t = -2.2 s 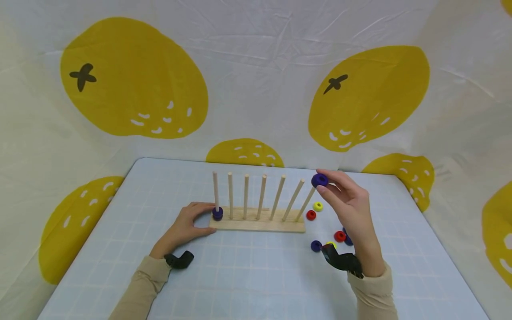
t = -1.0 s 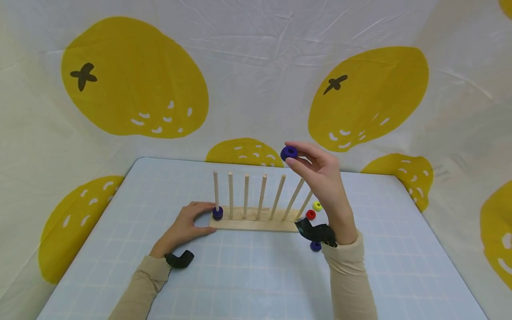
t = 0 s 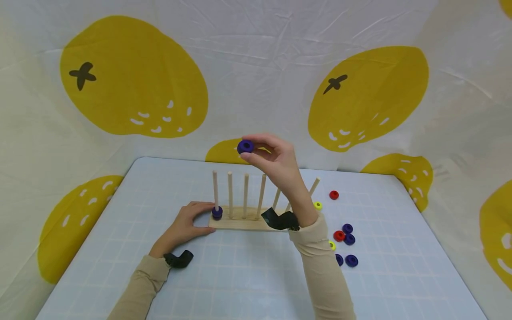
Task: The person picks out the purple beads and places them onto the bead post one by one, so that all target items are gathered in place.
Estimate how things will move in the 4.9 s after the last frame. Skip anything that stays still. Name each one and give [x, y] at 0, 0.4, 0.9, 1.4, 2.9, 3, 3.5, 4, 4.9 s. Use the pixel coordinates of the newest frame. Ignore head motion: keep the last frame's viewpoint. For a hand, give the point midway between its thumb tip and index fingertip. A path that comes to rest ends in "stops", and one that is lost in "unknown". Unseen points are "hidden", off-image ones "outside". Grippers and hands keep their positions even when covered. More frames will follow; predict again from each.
purple bead: [246, 148] [234, 148] [220, 156] [216, 168] [217, 208] stops
right hand: [242, 150] [231, 151] [218, 156] [213, 167] [213, 174] [212, 174] [218, 164] [237, 168] [281, 188]

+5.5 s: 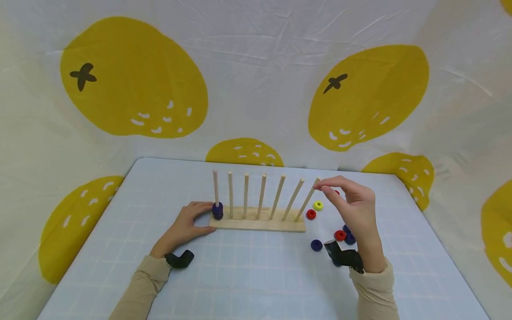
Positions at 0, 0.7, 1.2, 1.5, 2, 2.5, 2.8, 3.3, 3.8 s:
purple bead: [346, 228] [346, 228] [346, 228] [346, 228] [346, 228] [348, 228] [348, 227] [349, 223] [350, 219]
right hand: [322, 188] [360, 193] [353, 219] [353, 229] [351, 231] [349, 231] [348, 230] [347, 227] [349, 221]

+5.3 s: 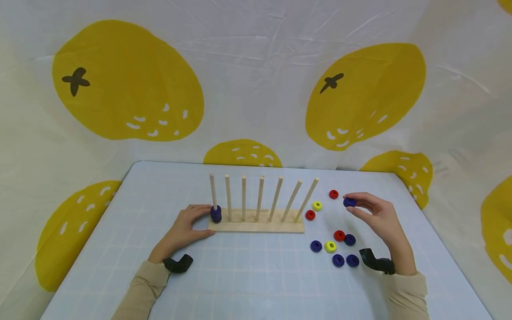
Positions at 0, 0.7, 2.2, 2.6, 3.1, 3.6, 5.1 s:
purple bead: [350, 202] [349, 195] [319, 168] [306, 161] [287, 155] [265, 148] [213, 170]
right hand: [348, 203] [348, 194] [318, 169] [303, 162] [284, 157] [261, 150] [209, 172]

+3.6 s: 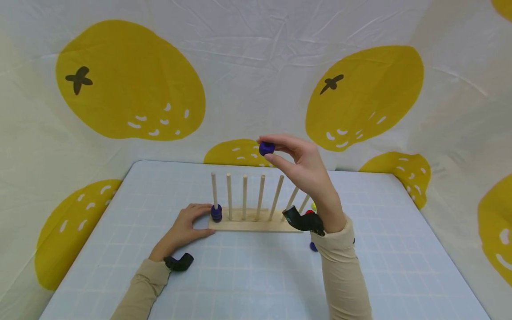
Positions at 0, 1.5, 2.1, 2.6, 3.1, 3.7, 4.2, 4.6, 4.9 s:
purple bead: [266, 148] [214, 170] [213, 176] [216, 206] stops
right hand: [263, 149] [211, 170] [208, 178] [209, 177] [211, 172] [226, 167] [243, 178] [262, 195] [281, 203]

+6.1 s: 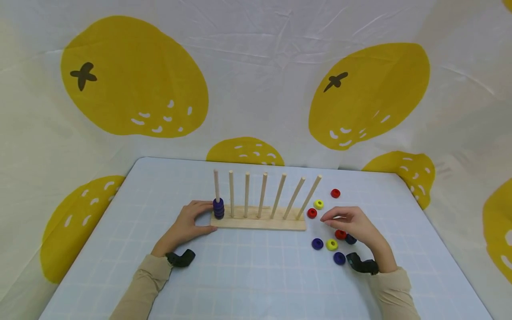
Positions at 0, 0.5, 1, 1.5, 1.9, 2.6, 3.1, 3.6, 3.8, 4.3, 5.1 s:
purple bead: [318, 244] [318, 244] [317, 244] [317, 243] [317, 240] [317, 237] [315, 234] [313, 229] [312, 227] [311, 223] [307, 219]
right hand: [325, 223] [319, 244] [317, 247] [317, 247] [316, 244] [314, 241] [313, 237] [312, 232] [312, 230] [310, 226] [308, 222]

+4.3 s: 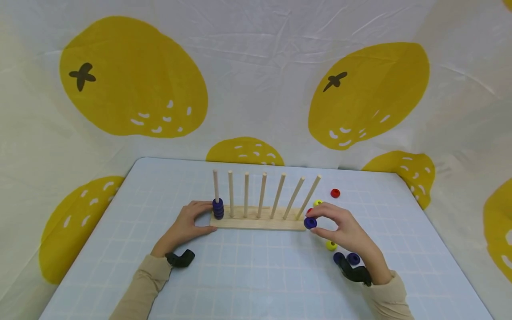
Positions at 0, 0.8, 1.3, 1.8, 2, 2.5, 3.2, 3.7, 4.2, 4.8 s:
purple bead: [310, 223] [307, 219] [304, 212] [295, 196] [292, 191] [277, 179] [255, 161] [237, 154] [216, 161] [215, 168]
right hand: [310, 226] [307, 222] [303, 214] [294, 200] [290, 194] [276, 182] [253, 161] [234, 154] [214, 161] [211, 170]

